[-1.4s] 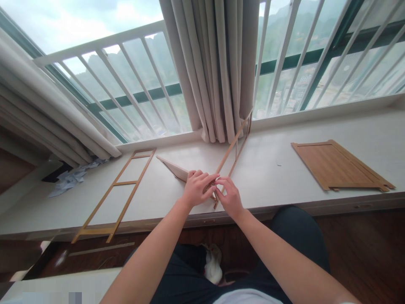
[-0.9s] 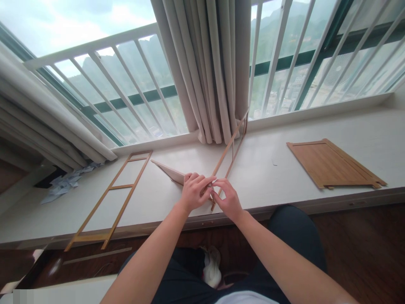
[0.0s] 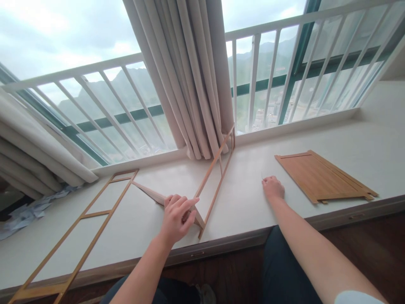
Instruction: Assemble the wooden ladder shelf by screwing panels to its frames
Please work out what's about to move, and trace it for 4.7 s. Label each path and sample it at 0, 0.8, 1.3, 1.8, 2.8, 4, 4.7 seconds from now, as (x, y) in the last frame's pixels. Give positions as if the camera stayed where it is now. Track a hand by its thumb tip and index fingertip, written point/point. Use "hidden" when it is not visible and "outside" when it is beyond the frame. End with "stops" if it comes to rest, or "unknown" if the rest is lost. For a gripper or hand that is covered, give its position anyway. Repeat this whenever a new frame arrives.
small metal hex key: (263, 178) (249, 191) (255, 197) (250, 198) (239, 200) (210, 213) (185, 226)
left hand: (193, 209)/(199, 202) (196, 208)/(201, 201) (195, 206)/(200, 200) (195, 205)/(200, 199) (200, 207)/(204, 200) (207, 212)/(205, 199) (204, 211)/(206, 200)
right hand: (264, 181)/(264, 182) (255, 192)/(256, 192) (262, 199)/(261, 199) (260, 197)/(259, 199) (245, 198)/(243, 200) (231, 211)/(226, 205) (214, 218)/(205, 216)

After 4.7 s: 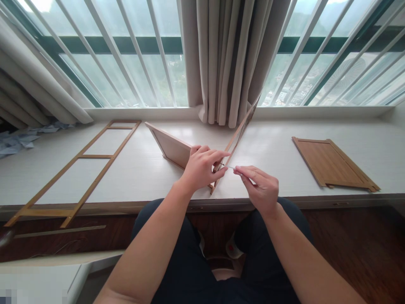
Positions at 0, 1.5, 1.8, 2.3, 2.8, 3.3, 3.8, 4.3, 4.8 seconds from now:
right hand: (242, 174)/(234, 169) (237, 164)/(234, 178) (239, 165)/(236, 178) (242, 170)/(238, 172) (239, 172)/(233, 170) (239, 172)/(232, 166) (237, 172)/(231, 172) (237, 166)/(234, 183) (242, 170)/(236, 179)

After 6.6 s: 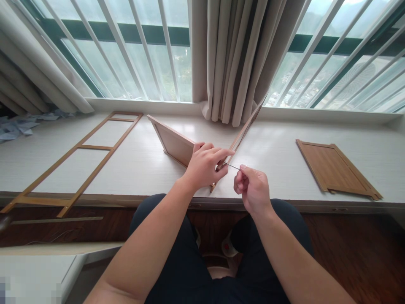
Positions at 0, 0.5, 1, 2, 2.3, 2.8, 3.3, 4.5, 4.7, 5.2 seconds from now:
right hand: (240, 164)/(238, 181) (244, 164)/(241, 180) (242, 173)/(237, 175) (241, 173)/(237, 173) (241, 173)/(238, 175) (239, 166)/(237, 180) (241, 165)/(238, 179) (242, 173)/(237, 172) stops

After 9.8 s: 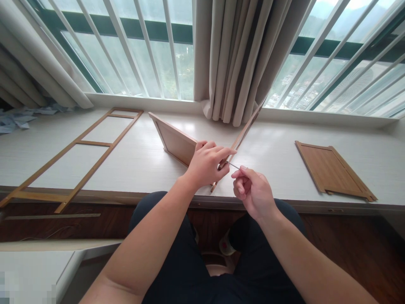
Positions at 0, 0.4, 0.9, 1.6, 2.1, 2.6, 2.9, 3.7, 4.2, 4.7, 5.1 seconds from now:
right hand: (241, 165)/(235, 176) (244, 167)/(236, 177) (241, 172)/(236, 170) (242, 172)/(236, 169) (244, 170)/(235, 166) (240, 173)/(234, 166) (240, 173)/(234, 169) (240, 166)/(233, 178) (240, 165)/(234, 176) (244, 168)/(235, 176) (241, 173)/(235, 169)

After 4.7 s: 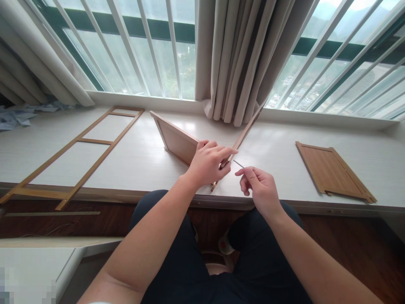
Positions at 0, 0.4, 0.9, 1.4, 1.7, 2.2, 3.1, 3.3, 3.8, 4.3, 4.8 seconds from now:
right hand: (245, 167)/(236, 175) (242, 172)/(236, 168) (245, 171)/(237, 164) (243, 172)/(236, 165) (241, 172)/(235, 169) (241, 171)/(234, 178) (241, 164)/(235, 177) (242, 164)/(236, 176) (242, 166)/(243, 176) (242, 172)/(240, 178) (242, 171)/(240, 171)

